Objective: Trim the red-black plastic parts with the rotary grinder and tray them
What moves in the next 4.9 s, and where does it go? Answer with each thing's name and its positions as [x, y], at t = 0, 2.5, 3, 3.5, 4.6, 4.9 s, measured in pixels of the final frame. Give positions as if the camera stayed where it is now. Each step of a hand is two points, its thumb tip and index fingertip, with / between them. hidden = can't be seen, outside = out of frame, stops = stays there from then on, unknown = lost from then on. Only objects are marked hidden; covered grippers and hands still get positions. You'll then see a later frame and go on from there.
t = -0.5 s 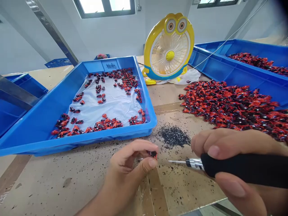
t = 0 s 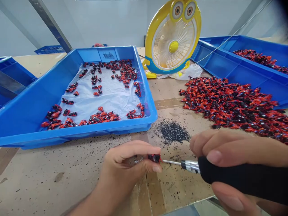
black rotary grinder: [234, 176] hidden [240, 183] [236, 183] [228, 184] [229, 185]
small red-black plastic part: [155, 158] [161, 161] [156, 156] [158, 158] [160, 160] [160, 161]
left hand: [162, 165]/[164, 154] [168, 164]/[170, 159] [161, 159]/[164, 154] [164, 160]/[168, 155] [167, 162]/[168, 158] [167, 163]/[168, 159]

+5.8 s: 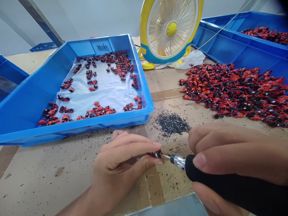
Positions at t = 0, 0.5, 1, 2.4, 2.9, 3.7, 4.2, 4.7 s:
black rotary grinder: [227, 181] [228, 184] hidden [234, 185] hidden [235, 185] [234, 185] [232, 184]
left hand: [160, 157]/[162, 150] [161, 156]/[162, 151] [160, 156]/[161, 151] [161, 155]/[161, 153] [163, 158]/[163, 151] [161, 156]/[162, 153] [159, 154]/[161, 153] [154, 153]/[158, 152]

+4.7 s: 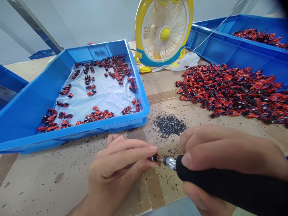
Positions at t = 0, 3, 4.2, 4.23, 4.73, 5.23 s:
black rotary grinder: [224, 182] [225, 156] [239, 152] [241, 152] [252, 157] [232, 154]
small red-black plastic part: [154, 157] [146, 148] [147, 148] [147, 149] [135, 150] [140, 145]
left hand: [153, 155]/[156, 154] [145, 148]/[149, 145] [149, 148]/[150, 143] [149, 148]/[151, 143] [131, 150]/[136, 142] [134, 144]/[144, 139]
right hand: [162, 194]/[174, 168] [176, 152]/[184, 140] [188, 161]/[195, 140] [188, 163]/[195, 142] [186, 161]/[199, 148] [171, 185]/[182, 146]

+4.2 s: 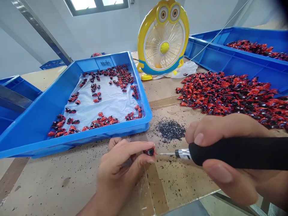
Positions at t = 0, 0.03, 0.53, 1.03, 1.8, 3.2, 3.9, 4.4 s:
black rotary grinder: [230, 153] [231, 153] [240, 157] [223, 155] [223, 160] [240, 166] [244, 160] [237, 159]
small red-black plastic part: [150, 152] [150, 152] [142, 153] [145, 149] [149, 155] stops
left hand: [152, 152]/[153, 147] [152, 152]/[154, 147] [136, 153]/[141, 146] [138, 148]/[148, 143] [153, 156]/[154, 148] [152, 157]/[155, 150] [150, 156]/[155, 151] [154, 158]/[155, 151]
right hand: [188, 163]/[192, 143] [188, 165]/[192, 145] [186, 162]/[196, 150] [172, 182]/[182, 149] [176, 169]/[185, 150] [181, 173]/[192, 153] [179, 159]/[187, 150] [181, 159]/[187, 150]

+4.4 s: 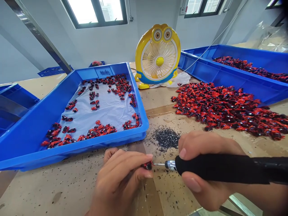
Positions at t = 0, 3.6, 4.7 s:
black rotary grinder: [223, 168] hidden [233, 143]
small red-black plastic part: [148, 165] [97, 113] [97, 113]
small red-black plastic part: hidden [128, 135] [161, 156]
left hand: [151, 168]/[152, 161] [130, 133]/[134, 142] [171, 164]/[176, 159]

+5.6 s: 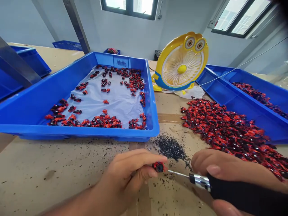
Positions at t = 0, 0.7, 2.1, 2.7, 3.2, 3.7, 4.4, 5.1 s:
black rotary grinder: [238, 194] [233, 197] [236, 197] [234, 197] [234, 197] [236, 199] [232, 199] [231, 198]
small red-black plastic part: [158, 167] [162, 172] [162, 171] stops
left hand: [156, 167]/[172, 163] [160, 171]/[173, 166] [162, 172]/[172, 166] [160, 172]/[170, 166] [159, 171]/[170, 168] [159, 170]/[169, 168] [159, 170]/[169, 169] [157, 168]/[169, 168]
right hand: [214, 200]/[208, 173] [187, 198]/[196, 175] [185, 193]/[196, 177] [183, 182]/[195, 174] [183, 186]/[192, 175] [173, 199]/[187, 170] [184, 189]/[190, 178] [188, 187]/[190, 173]

